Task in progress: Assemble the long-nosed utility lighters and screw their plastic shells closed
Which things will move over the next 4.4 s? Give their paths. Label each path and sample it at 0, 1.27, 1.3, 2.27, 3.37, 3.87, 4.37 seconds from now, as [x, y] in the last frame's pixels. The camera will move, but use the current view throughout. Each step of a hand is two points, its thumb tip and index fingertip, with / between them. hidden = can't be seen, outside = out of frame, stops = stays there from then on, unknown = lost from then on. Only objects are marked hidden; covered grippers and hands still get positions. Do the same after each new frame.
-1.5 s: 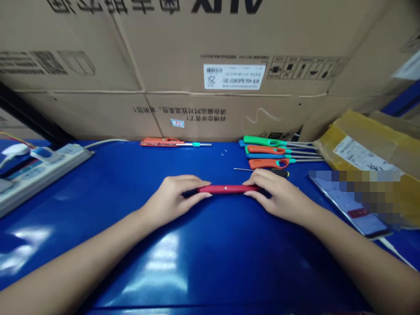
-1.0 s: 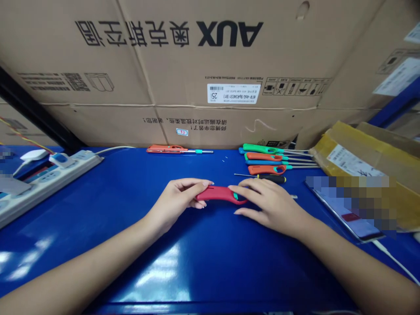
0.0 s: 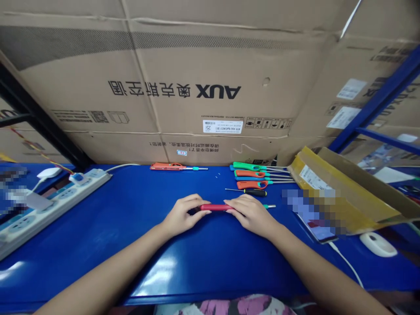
red utility lighter: [219, 207] [225, 215] stops
black and yellow screwdriver: [249, 192] [249, 192] [249, 192] [245, 194] [239, 193] stops
tiny silver screw: [216, 178] [216, 178] [216, 178] hidden [207, 203] stops
left hand: [210, 211]/[212, 205] [213, 223]/[219, 211] [214, 223]/[218, 212] unknown
right hand: [227, 211]/[222, 205] [234, 217]/[232, 205] [235, 210]/[234, 202] [251, 197]/[250, 195] [241, 181]/[240, 188] [242, 185]/[240, 190] [241, 186]/[239, 190]

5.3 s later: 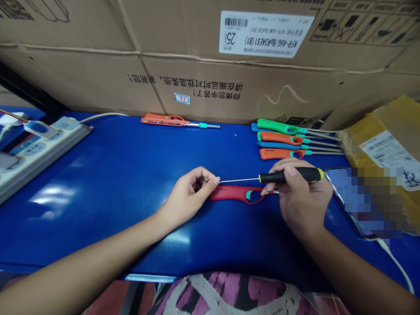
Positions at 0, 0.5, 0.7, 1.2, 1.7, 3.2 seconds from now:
black and yellow screwdriver: [274, 178] [274, 181] [274, 180] [285, 173] [231, 179] [195, 187]
tiny silver screw: [219, 181] [218, 183] [218, 182] [226, 189] [203, 200] hidden
left hand: [222, 178]/[215, 186] [222, 179]/[214, 186] [221, 179]/[215, 185] [215, 197]/[222, 181] [223, 206]/[223, 192] unknown
right hand: [284, 167]/[277, 171] [284, 172]/[277, 174] [284, 174]/[278, 176] [299, 153]/[290, 157] [228, 158]/[232, 173] [205, 195]/[179, 167]

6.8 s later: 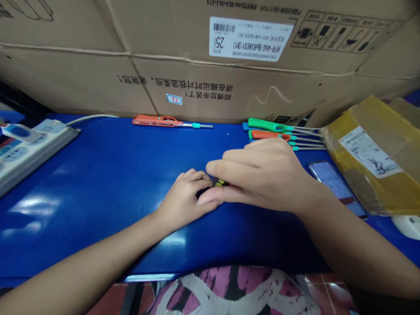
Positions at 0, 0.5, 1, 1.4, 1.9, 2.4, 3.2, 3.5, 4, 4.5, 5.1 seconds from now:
red utility lighter: hidden hidden hidden [224, 196] [219, 197] [213, 199] [229, 195] [222, 191] [214, 164] [215, 175] [215, 183]
black and yellow screwdriver: [220, 183] [219, 176] [215, 188] [222, 176] hidden hidden [240, 156] [236, 159] stops
right hand: [208, 193]/[211, 173] [212, 189]/[198, 163] [211, 193]/[193, 178] [215, 188]/[211, 176] [205, 195]/[195, 184] unknown

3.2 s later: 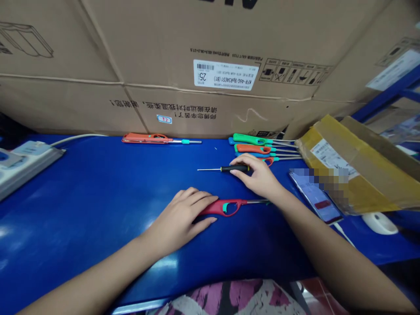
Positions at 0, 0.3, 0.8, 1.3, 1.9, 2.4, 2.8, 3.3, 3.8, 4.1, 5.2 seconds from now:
red utility lighter: [218, 207] [211, 204] [202, 179] [203, 189] [203, 196] [204, 196] [201, 185] [254, 144] [261, 143] [257, 145] [257, 145]
orange lighter body shell: [148, 140] [148, 140] [148, 140] [148, 140] [148, 140] [148, 140] [148, 140] [148, 140] [148, 140] [148, 140] [156, 167]
orange lighter cover shell: [147, 136] [147, 136] [147, 136] [147, 136] [147, 136] [147, 136] [147, 136] [147, 136] [147, 136] [147, 136] [154, 164]
metal nozzle tube with green collar and wired igniter: [186, 142] [186, 142] [186, 142] [186, 142] [186, 142] [186, 142] [186, 142] [186, 142] [186, 142] [188, 145] [196, 157]
left hand: [215, 219]/[220, 200] [205, 208]/[218, 196] [187, 184]/[197, 179] [200, 195]/[203, 191] [203, 196]/[202, 202] [203, 198]/[203, 201] [197, 184]/[186, 202] [247, 146]/[245, 142] [258, 146]/[258, 136] [229, 134]/[231, 125] [154, 172]/[154, 165]
right hand: [232, 171]/[230, 167] [237, 176]/[231, 168] [260, 181]/[254, 171] [242, 190]/[237, 187] [236, 196]/[226, 192] [230, 198]/[223, 193] [231, 185]/[227, 175] [240, 179]/[234, 169] [241, 177]/[235, 169] [241, 178]/[234, 169] [246, 176]/[245, 173]

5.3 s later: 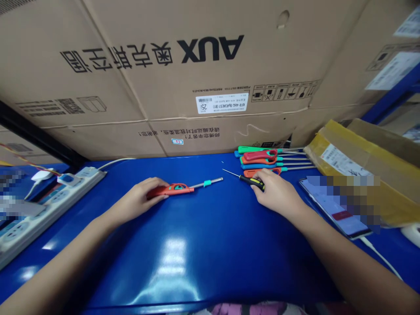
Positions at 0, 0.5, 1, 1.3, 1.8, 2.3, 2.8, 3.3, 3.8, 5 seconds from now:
black and yellow screwdriver: [245, 179] [238, 186] [244, 184] stops
orange lighter body shell: [171, 191] [220, 235] [228, 231] [229, 238] stops
orange lighter cover shell: [169, 188] [219, 231] [227, 229] [223, 217] [224, 209] [218, 194] stops
green plastic trigger: [178, 187] [229, 230] [240, 229] [239, 235] [239, 234] [241, 213] [241, 213] [242, 213] [242, 213] [235, 200]
clear fuel tank: hidden hidden hidden [211, 233] [211, 234] [212, 224] [212, 214] [208, 214] [203, 209] hidden
metal nozzle tube with green collar and wired igniter: [207, 183] [269, 231] [285, 240] [275, 239] [275, 239] [275, 239] [251, 226] [260, 222] [255, 205] [264, 203]
left hand: [168, 195]/[170, 189] [213, 243]/[221, 229] [220, 241]/[228, 225] [218, 219]/[222, 217] [217, 236]/[213, 231] [219, 225]/[213, 228] [221, 245]/[217, 234] [212, 215]/[213, 212] [208, 207]/[208, 205] [214, 219]/[219, 214]
right hand: [254, 185]/[253, 183] [249, 193]/[245, 188] [245, 199]/[243, 191] [235, 216]/[236, 218] [242, 243]/[252, 237] [242, 216]/[245, 213] [237, 222]/[241, 226] [257, 222]/[260, 221] [249, 208]/[251, 211] [238, 203]/[237, 200]

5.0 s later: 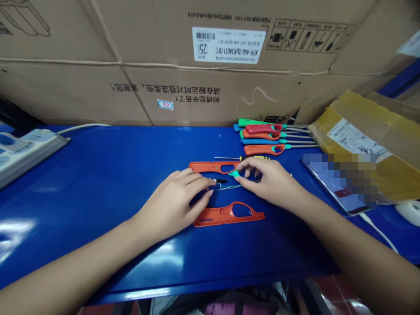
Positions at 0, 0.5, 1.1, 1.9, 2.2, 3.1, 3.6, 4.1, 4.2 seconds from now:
orange lighter body shell: [226, 214] [226, 214] [226, 214] [223, 201] stops
green plastic trigger: [234, 174] [237, 179] [234, 182] [212, 207] [209, 202] [206, 191] [208, 186] [213, 189] [213, 188]
metal nozzle tube with green collar and wired igniter: [262, 179] [262, 179] [262, 179] [272, 176] [277, 181] [281, 194] [267, 197] [279, 195] [278, 195]
left hand: [210, 193]/[216, 189] [221, 206]/[225, 191] [230, 190]/[230, 172] [219, 207]/[223, 208] [216, 201]/[221, 202] [213, 192]/[218, 189] [214, 186]/[217, 185] [218, 192]/[218, 185] [218, 194]/[216, 184]
right hand: [238, 177]/[237, 173] [238, 183]/[231, 178] [234, 188]/[231, 179] [254, 176]/[254, 177] [263, 185]/[263, 184] [261, 197]/[261, 198] [235, 194]/[234, 193] [230, 192]/[228, 193] [230, 192]/[228, 192]

